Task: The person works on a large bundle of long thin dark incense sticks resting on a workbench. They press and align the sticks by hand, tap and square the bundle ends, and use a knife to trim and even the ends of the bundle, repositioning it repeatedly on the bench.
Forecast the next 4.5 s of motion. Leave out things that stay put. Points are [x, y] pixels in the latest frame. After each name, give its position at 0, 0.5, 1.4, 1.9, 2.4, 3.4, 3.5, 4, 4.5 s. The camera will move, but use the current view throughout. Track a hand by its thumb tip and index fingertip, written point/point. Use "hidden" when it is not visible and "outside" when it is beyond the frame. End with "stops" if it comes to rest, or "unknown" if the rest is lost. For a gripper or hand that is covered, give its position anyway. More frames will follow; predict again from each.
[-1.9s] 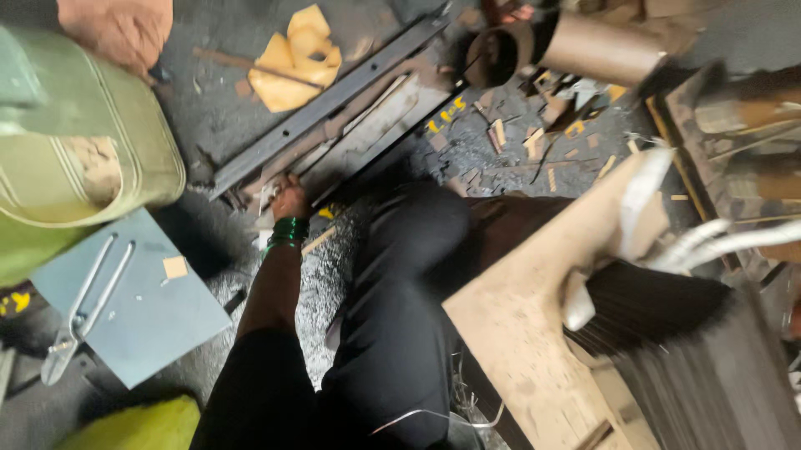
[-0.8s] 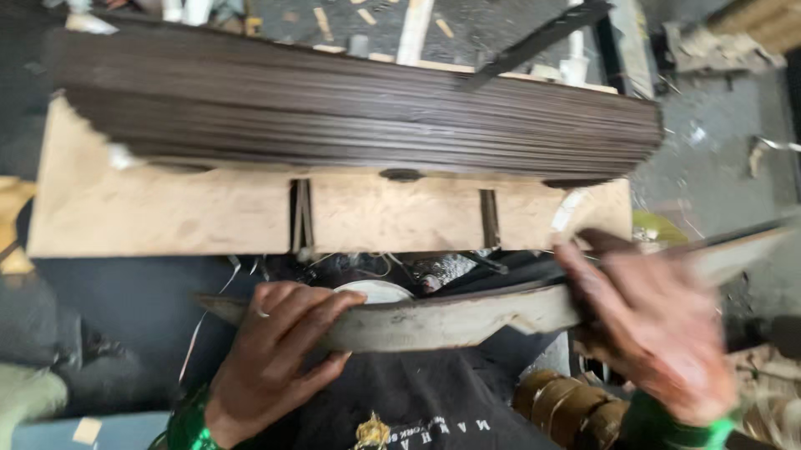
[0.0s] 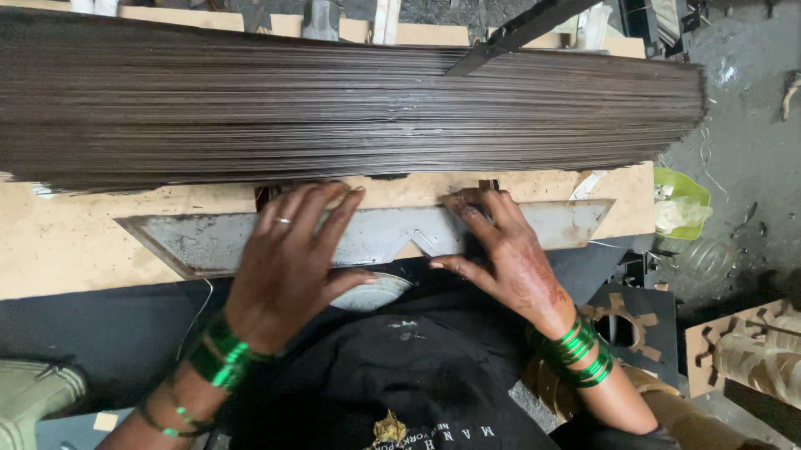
left hand: [371, 284]/[356, 190] [394, 265]/[385, 199] [389, 265]/[371, 203] [391, 258]/[373, 198] [402, 243]/[375, 191] [396, 245]/[382, 199] [397, 245]/[383, 199] [402, 249]/[384, 195] [402, 251]/[386, 196]
right hand: [438, 268]/[449, 199] [434, 255]/[447, 199] [429, 262]/[432, 202] [436, 259]/[433, 199] [432, 252]/[434, 187] [438, 247]/[446, 188] [437, 246]/[449, 182] [437, 250]/[448, 184] [433, 247]/[444, 189]

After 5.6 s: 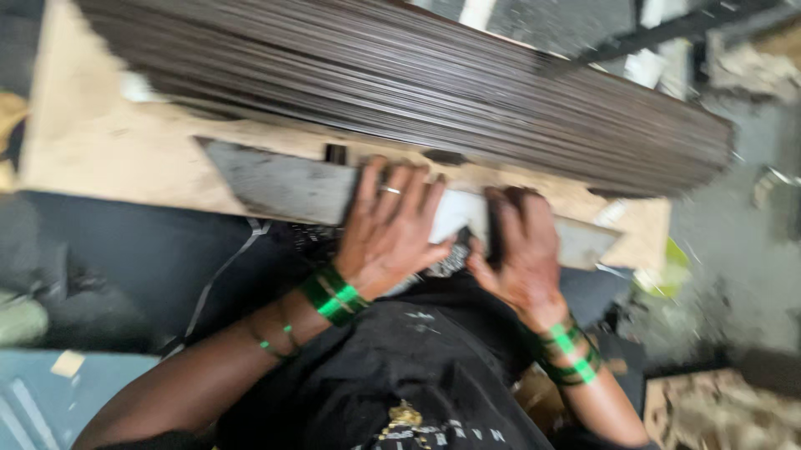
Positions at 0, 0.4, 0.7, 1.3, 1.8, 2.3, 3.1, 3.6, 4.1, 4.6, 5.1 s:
knife with dark wrapped handle: [670, 31] [670, 31] [670, 31] [670, 31] [670, 31] [670, 31] [670, 31] [670, 31] [590, 146] [522, 242] [539, 212]
thin grey metal strip: hidden hidden hidden [416, 159] [411, 157] [399, 148] [428, 159] [458, 162] [467, 165] [455, 170] [452, 171]
left hand: [448, 239]/[442, 176] [434, 218]/[454, 190] [206, 186]/[181, 169] [183, 116]/[157, 82] [178, 113]/[156, 85] [201, 107]/[184, 84] [193, 122]/[184, 120] [426, 157]/[432, 142] [438, 149]/[435, 150] [423, 160]/[425, 161] [424, 166]/[426, 167]
right hand: [471, 242]/[493, 193] [479, 233]/[492, 207] [476, 223]/[488, 210] [473, 204]/[491, 195] [459, 187]/[472, 175] [470, 177]/[470, 158] [487, 169]/[505, 179] [504, 176]/[513, 164] unknown

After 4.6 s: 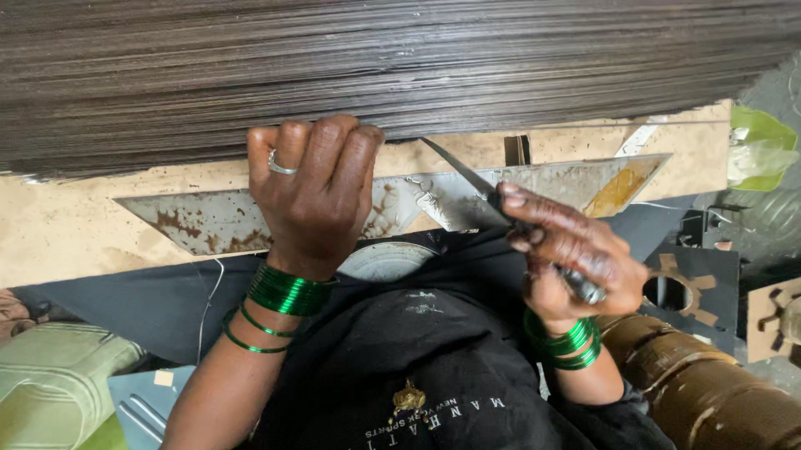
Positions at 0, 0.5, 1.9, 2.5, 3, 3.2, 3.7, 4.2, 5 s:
knife with dark wrapped handle: [507, 206] [478, 167] hidden outside stops
thin grey metal strip: [407, 138] [404, 140] [385, 121] [370, 116] [379, 123] [387, 126] [392, 134] [401, 133] hidden
left hand: [366, 136]/[365, 139] [369, 143]/[371, 145] [245, 172]/[236, 137] [221, 172]/[208, 139] [211, 163]/[203, 155] [198, 149]/[201, 167] [196, 152]/[191, 191] [196, 147]/[196, 186] [406, 223]/[382, 160]
right hand: [537, 222]/[529, 243] [535, 213]/[526, 204] unknown

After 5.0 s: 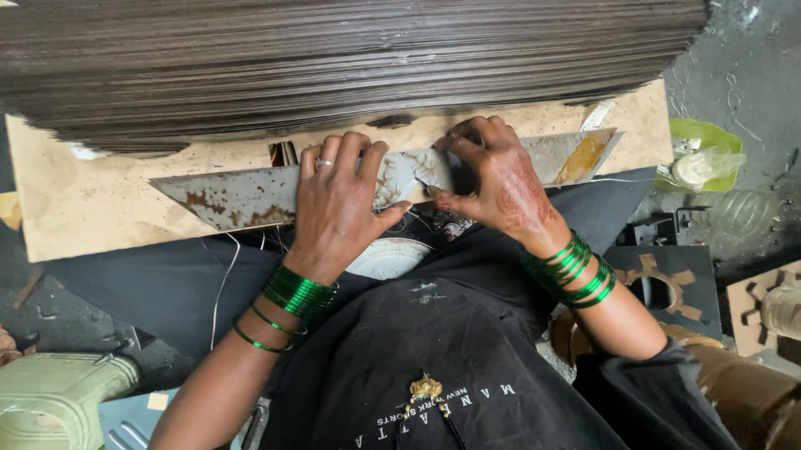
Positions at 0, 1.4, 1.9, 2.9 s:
bunch of notched grey metal strips: [400, 176] [402, 180] [381, 189] [406, 183]
left hand: [404, 207]/[382, 148] [394, 212]/[378, 153] [332, 207]/[348, 185] [359, 159]/[360, 145]
right hand: [438, 200]/[440, 145] [429, 197]/[439, 145] [438, 198]/[427, 169] [670, 99]/[664, 100]

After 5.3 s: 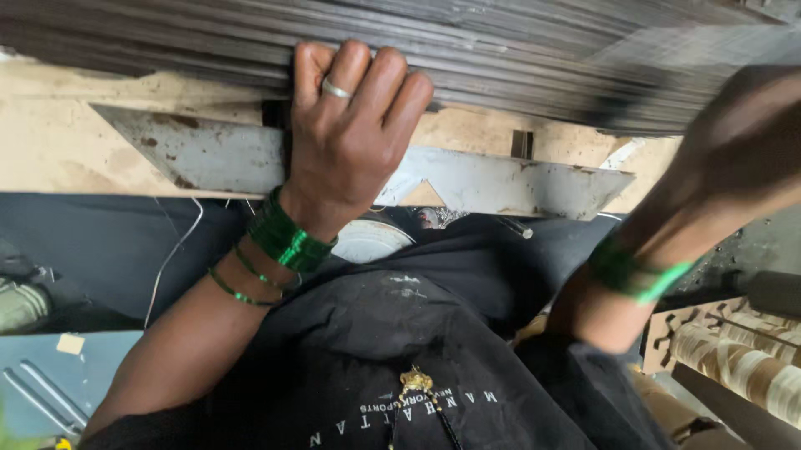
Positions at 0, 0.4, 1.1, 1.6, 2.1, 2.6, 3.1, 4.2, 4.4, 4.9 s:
bunch of notched grey metal strips: [407, 175] [407, 175] [407, 175] [407, 175] [407, 175] [407, 175] [400, 165] [360, 95] [334, 107] [330, 116]
knife with dark wrapped handle: hidden [555, 174] hidden hidden hidden hidden outside hidden hidden hidden
thin grey metal strip: [432, 103] [436, 107] [435, 103] [432, 105] [416, 105] [410, 107] hidden hidden hidden hidden
left hand: [399, 82]/[400, 101] [396, 100]/[397, 107] [398, 109]/[397, 111] [252, 104]/[242, 123] [240, 106]/[241, 118] [229, 106]/[236, 101] [395, 207]/[386, 125] outside [3, 38]/outside [8, 55]/outside
right hand: [679, 67]/[703, 74] [518, 150]/[547, 160] unknown

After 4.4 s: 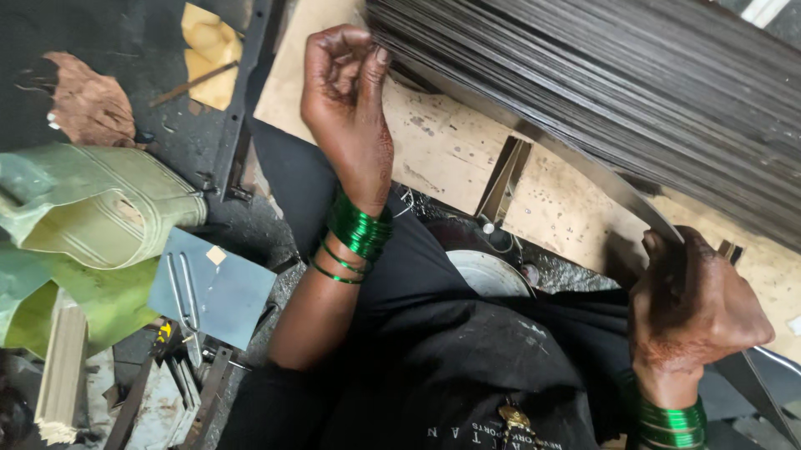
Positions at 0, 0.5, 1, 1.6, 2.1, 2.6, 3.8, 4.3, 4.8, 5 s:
bunch of notched grey metal strips: [595, 172] [587, 178] [584, 172] [584, 180] [573, 167] [595, 165] [669, 184] [736, 209] [719, 205] [725, 207]
left hand: [378, 49]/[368, 48] [376, 61]/[370, 59] [379, 66]/[368, 62] [375, 77]/[362, 63] [379, 73]/[366, 64] [395, 73]/[365, 58] [423, 83]/[414, 88] [672, 179]/[693, 169] [670, 164]/[695, 165] [662, 168]/[690, 168]
right hand: [660, 251]/[683, 238] [664, 267]/[679, 256] [641, 230]/[667, 224] [667, 220]/[667, 215] [643, 216]/[669, 207] [655, 216]/[682, 199] [734, 208]/[752, 218] [738, 215]/[788, 214] unknown

